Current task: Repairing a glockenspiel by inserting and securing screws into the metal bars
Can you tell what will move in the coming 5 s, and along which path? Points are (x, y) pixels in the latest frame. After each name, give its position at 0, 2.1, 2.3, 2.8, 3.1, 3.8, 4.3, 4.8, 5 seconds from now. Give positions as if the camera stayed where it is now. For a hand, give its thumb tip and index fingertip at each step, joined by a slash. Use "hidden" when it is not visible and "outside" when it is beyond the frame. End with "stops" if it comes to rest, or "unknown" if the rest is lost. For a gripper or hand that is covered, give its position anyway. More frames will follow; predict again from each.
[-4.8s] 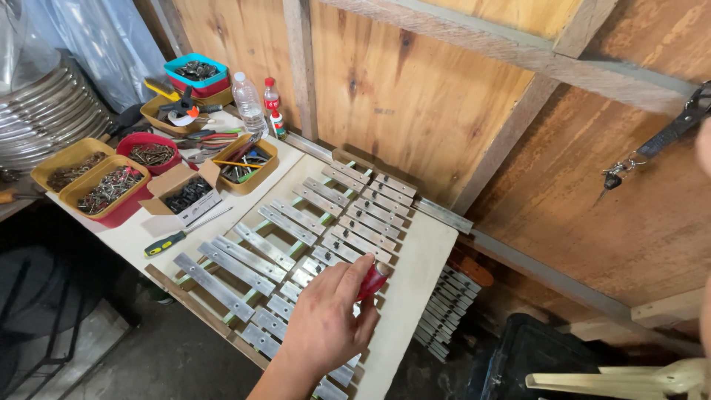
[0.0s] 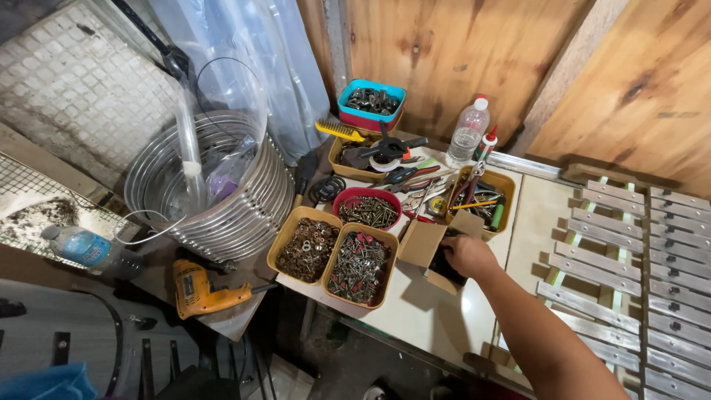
right hand: (444, 253)/(439, 246) outside outside outside outside outside outside outside outside

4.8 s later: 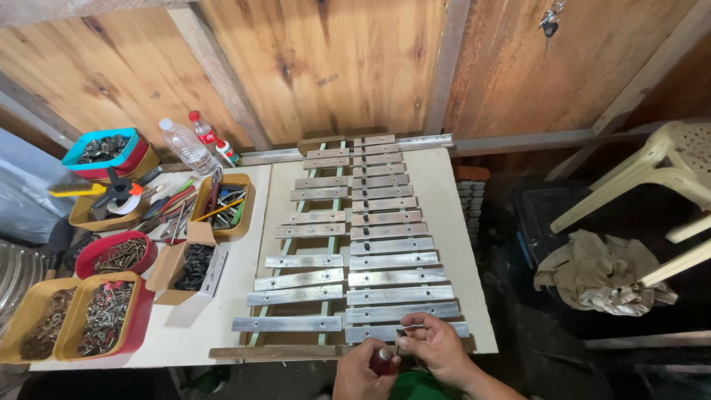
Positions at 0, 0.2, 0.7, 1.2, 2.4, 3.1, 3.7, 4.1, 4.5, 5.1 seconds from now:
red-handled screwdriver: (382, 360) (368, 365) (327, 373) (313, 367) (301, 288) (348, 230) (345, 222) (346, 222) (345, 224) (352, 231)
small black screw: (410, 327) (406, 310) (378, 260) (368, 259) (367, 258) hidden hidden hidden hidden hidden
left hand: (395, 360)/(386, 357) (383, 367)/(371, 362) (342, 375)/(332, 371) (327, 364)/(315, 369) (313, 292)/(311, 280) (361, 232)/(354, 219) (358, 223)/(349, 215) (359, 223)/(348, 215) (360, 224)/(347, 220) (360, 234)/(345, 228)
right hand: (399, 339)/(401, 325) (407, 306)/(408, 296) (378, 261)/(375, 253) (371, 262)/(368, 256) (372, 265)/(366, 255) (370, 262)/(373, 261) (371, 266)/(369, 261) (370, 266)/(370, 261) (370, 265)/(369, 261) (368, 265)/(374, 265)

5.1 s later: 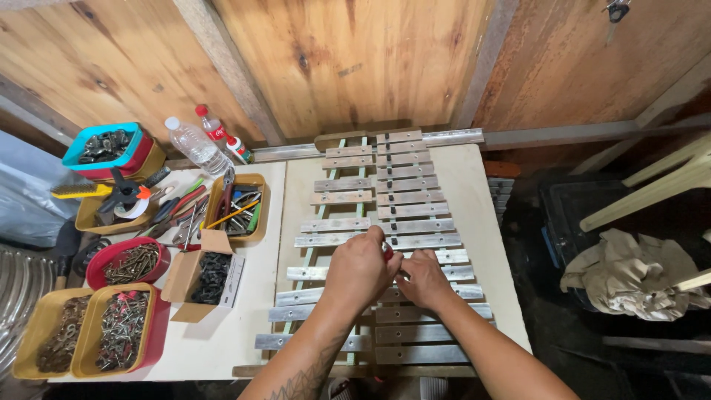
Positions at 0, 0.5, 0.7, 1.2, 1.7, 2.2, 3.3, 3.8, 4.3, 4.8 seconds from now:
red-handled screwdriver: (388, 252) (403, 260) (404, 263) (406, 265) (408, 266) hidden hidden (413, 268) stops
left hand: (398, 257)/(380, 248) (402, 258)/(392, 253) (404, 261)/(395, 254) (404, 266)/(398, 256) (401, 264)/(406, 254) (419, 264)/(405, 243) (398, 253)/(399, 255) (399, 256)/(400, 258) (405, 266)/(404, 263) (407, 250)/(395, 243)
right hand: (397, 278)/(403, 278) (402, 273)/(408, 274) (406, 278)/(407, 279) (411, 280)/(412, 280) (408, 277)/(410, 280) (414, 274)/(415, 277) (405, 270)/(415, 278) (409, 270)/(414, 277) (407, 270)/(416, 279) (397, 268)/(420, 279)

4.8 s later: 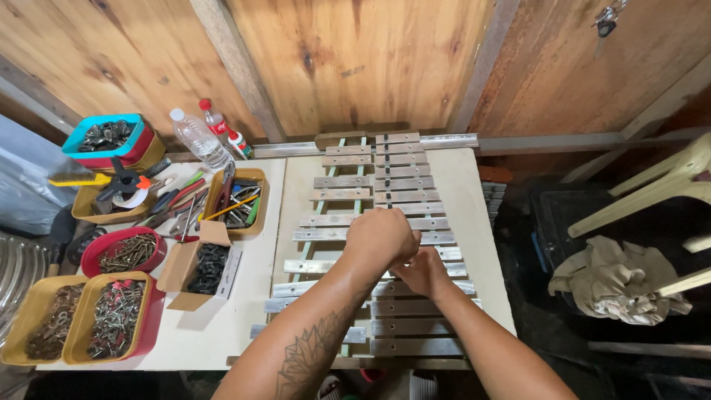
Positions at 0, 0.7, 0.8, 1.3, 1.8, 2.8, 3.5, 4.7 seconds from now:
left hand: (405, 241)/(394, 235) (402, 239)/(402, 240) (402, 239)/(402, 240) (406, 232)/(410, 243) (405, 240)/(402, 247) stops

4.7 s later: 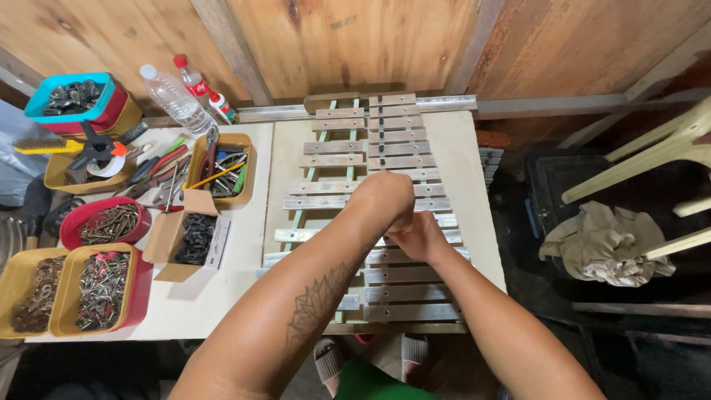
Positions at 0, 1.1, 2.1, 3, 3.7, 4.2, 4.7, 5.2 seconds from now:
red-handled screwdriver: (401, 227) hidden (399, 228) (390, 224) (388, 225) (387, 226) hidden hidden
left hand: (398, 206)/(398, 211) (405, 203)/(403, 210) (403, 215)/(401, 211) (401, 233)/(388, 227) (408, 212)/(399, 210) (399, 220)/(391, 213) (409, 204)/(406, 206) (411, 205)/(407, 208)

